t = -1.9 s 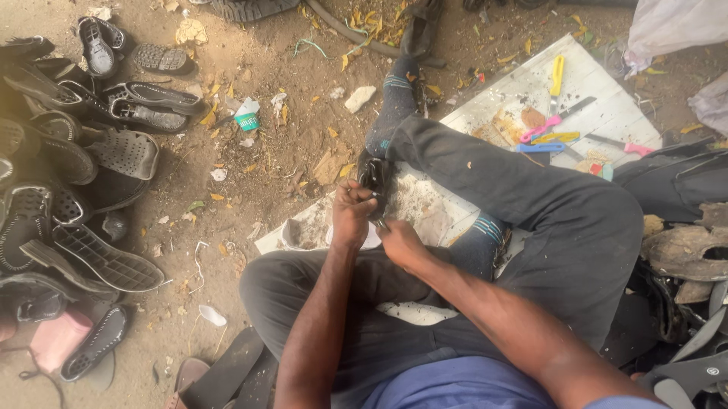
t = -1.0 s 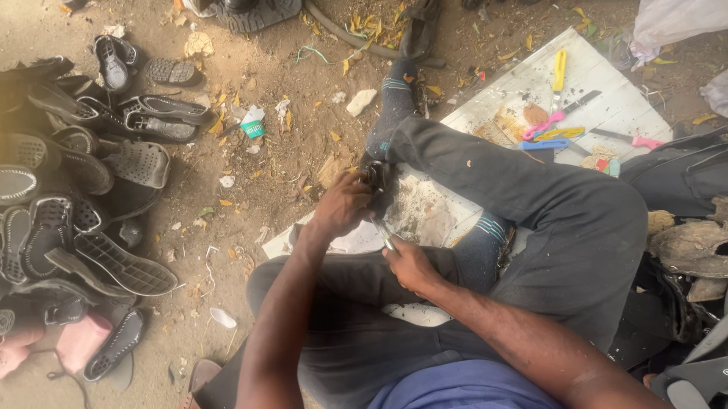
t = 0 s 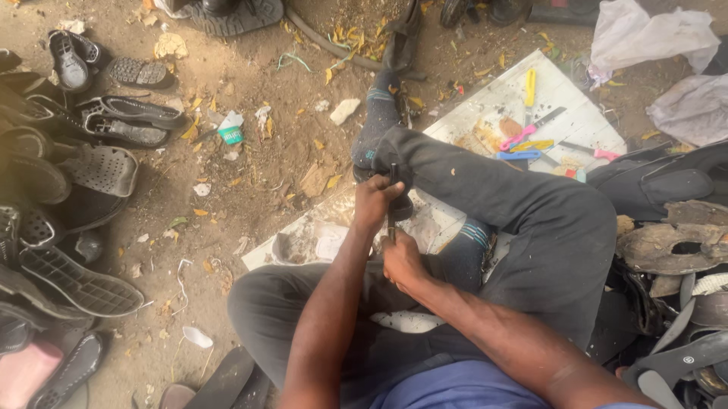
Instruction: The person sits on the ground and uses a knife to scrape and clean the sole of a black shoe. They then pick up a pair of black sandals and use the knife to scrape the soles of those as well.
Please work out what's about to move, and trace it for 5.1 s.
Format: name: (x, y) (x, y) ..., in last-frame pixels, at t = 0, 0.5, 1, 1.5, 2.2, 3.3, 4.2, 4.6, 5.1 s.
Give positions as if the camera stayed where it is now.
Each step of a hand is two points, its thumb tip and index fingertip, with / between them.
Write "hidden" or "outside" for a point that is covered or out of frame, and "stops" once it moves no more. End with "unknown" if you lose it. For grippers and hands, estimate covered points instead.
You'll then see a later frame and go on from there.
knife with white and yellow handle: (391, 231) (401, 228) (397, 196) (393, 202) (387, 219) (434, 220) (442, 215) (448, 186) (423, 217)
black shoe upper: (396, 195) (396, 198) (372, 181) (370, 175) (355, 178) (344, 174) (370, 175) (373, 172) (361, 178)
left hand: (401, 184)/(398, 189) (388, 207)/(395, 208) (383, 187)/(379, 182) (368, 179)/(367, 180) (357, 180)/(359, 177) (347, 172)/(344, 175) (379, 204)/(370, 183) (378, 198)/(367, 191) (385, 192)/(376, 193)
right hand: (384, 238)/(380, 240) (395, 235)/(393, 240) (400, 200)/(403, 201) (397, 210)/(402, 211) (389, 232)/(395, 227) (449, 223)/(455, 226) (455, 216)/(453, 211) (480, 196)/(475, 188) (429, 231)/(431, 216)

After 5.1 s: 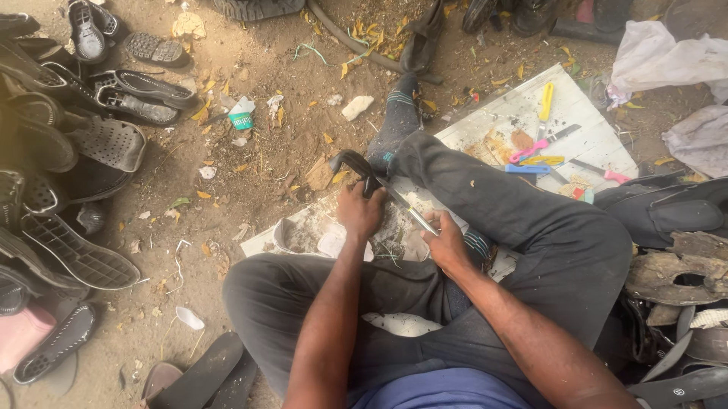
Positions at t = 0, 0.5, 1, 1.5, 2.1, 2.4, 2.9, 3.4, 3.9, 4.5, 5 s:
knife with white and yellow handle: (417, 217) (386, 162) (338, 121) (290, 79) (368, 135) (399, 198) (402, 215) (393, 217) (396, 233) (394, 255) (391, 243)
black shoe upper: (359, 173) (345, 183) (350, 177) (351, 175) (348, 179) (352, 179) (358, 186) (355, 182) (358, 181) (357, 189) (359, 189)
left hand: (382, 189)/(372, 189) (368, 193)/(357, 191) (371, 195)/(360, 184) (370, 189)/(360, 176) (371, 194)/(361, 190) (376, 197)/(363, 192) (380, 198)/(367, 199) (376, 199)/(363, 195) (372, 194)/(367, 193) (367, 188)/(368, 188) (359, 186)/(367, 184)
right hand: (421, 231)/(426, 217) (401, 167)/(405, 160) (313, 101)/(308, 99) (279, 54)/(289, 85) (397, 109)/(388, 103) (417, 210)/(407, 198) (408, 226)/(409, 216) (394, 227)/(394, 218) (394, 237)/(394, 230) (394, 261)/(397, 257) (386, 247)/(390, 242)

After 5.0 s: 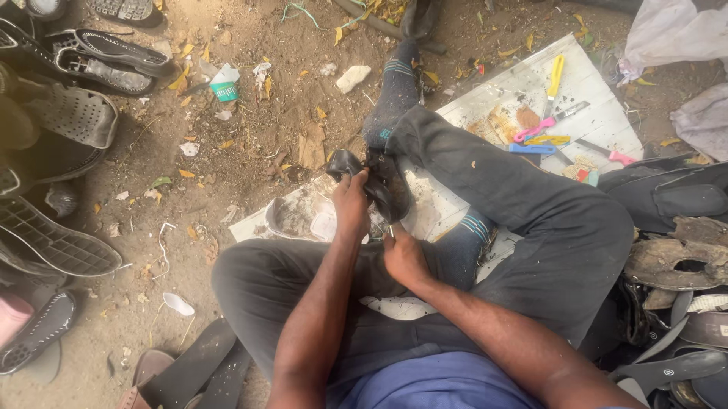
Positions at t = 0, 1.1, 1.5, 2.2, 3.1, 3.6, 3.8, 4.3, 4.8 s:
knife with white and yellow handle: (391, 231) (372, 176) (374, 181) (379, 188) (392, 214) (390, 218) (397, 220) (396, 224) (393, 225)
black shoe upper: (359, 175) (347, 186) (347, 187) (349, 190) (352, 199) (360, 217) (359, 228) (356, 236) (355, 238)
black shoe sole: (389, 189) (373, 199) (376, 191) (378, 190) (386, 186) stops
left hand: (360, 172)/(368, 170) (352, 190)/(342, 183) (353, 191)/(343, 184) (356, 197)/(344, 186) (356, 206)/(342, 195) (364, 233)/(354, 216) (366, 235)/(352, 221) (365, 244)/(345, 228) (367, 249)/(346, 233)
right hand: (387, 235)/(390, 230) (383, 193)/(381, 173) (389, 201)/(384, 182) (385, 196)/(384, 182) (401, 228)/(397, 209) (411, 233)/(399, 213) (419, 240)/(407, 217) (418, 247)/(406, 218) (413, 246)/(405, 221)

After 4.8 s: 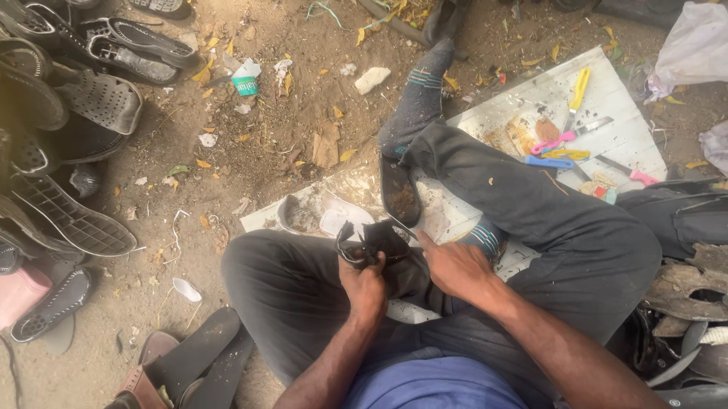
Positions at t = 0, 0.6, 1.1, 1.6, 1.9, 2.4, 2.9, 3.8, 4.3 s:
knife with white and yellow handle: (411, 232) (390, 227) (396, 241) (409, 232) (423, 228) (412, 230) (410, 220) stops
black shoe upper: (371, 243) (368, 251) (362, 287) (687, 206) hidden hidden hidden hidden hidden
dark brown insole: (399, 193) (399, 193) (399, 193) (399, 193) (399, 193) (382, 179) (382, 172) (367, 133) (288, 154)
left hand: (383, 255)/(362, 237) (384, 264)/(365, 248) (373, 293)/(351, 273) (563, 306)/(551, 236) (374, 195)/(365, 183) (365, 186)/(360, 190) (357, 180)/(361, 189) (317, 135)/(329, 134) (265, 177)/(257, 180)
right hand: (429, 255)/(423, 229) (404, 244)/(401, 229) (401, 253)/(398, 229) (413, 249)/(414, 230) (428, 242)/(428, 246) (418, 239)/(418, 233) (421, 235)/(422, 224) stops

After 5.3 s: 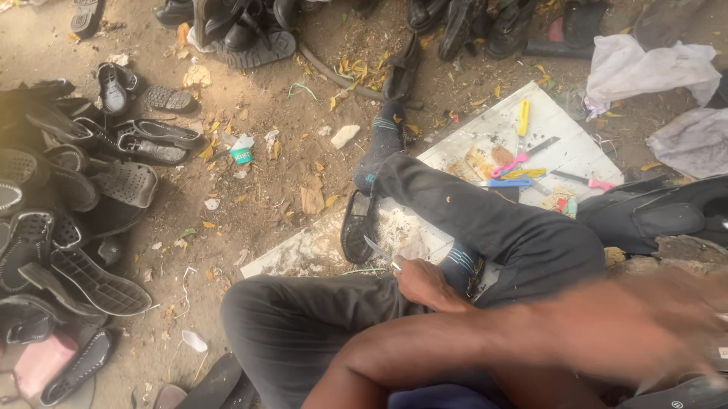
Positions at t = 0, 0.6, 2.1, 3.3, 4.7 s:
knife with white and yellow handle: (386, 257) (394, 246) (343, 213) (360, 229) (349, 226)
black shoe sole: (359, 226) (334, 234) hidden hidden hidden
worn black sandal: (402, 70) (402, 70) (311, 219) (343, 212) (344, 200)
left hand: (670, 354)/(711, 344) (321, 231)/(319, 233) (285, 208)/(280, 203) (348, 220)/(343, 225) (338, 209)/(338, 209)
right hand: (397, 272)/(398, 263) (393, 259)/(408, 259) (351, 230)/(352, 224) (363, 239)/(368, 231) (351, 237)/(358, 246)

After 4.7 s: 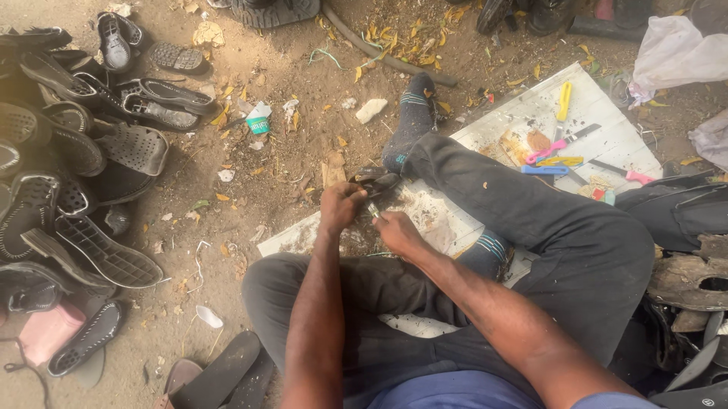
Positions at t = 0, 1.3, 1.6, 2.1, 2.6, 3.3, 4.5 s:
knife with white and yellow handle: (374, 211) (411, 247) (415, 249) (422, 260) (415, 246) (407, 248) (407, 209)
worn black sandal: (373, 184) (389, 200) (399, 204) (410, 211) (415, 213) (414, 216) (351, 208)
left hand: (363, 193)/(362, 193) (390, 208)/(393, 209) (399, 210)/(404, 208) (404, 210)/(412, 209) (398, 208)/(401, 210) (407, 229)/(409, 227) (387, 194)/(384, 190)
right hand: (377, 222)/(382, 232) (407, 253)/(411, 254) (411, 258)/(413, 252) (418, 268)/(421, 262) (409, 253)/(405, 262) (402, 255)/(398, 261) (411, 218)/(414, 216)

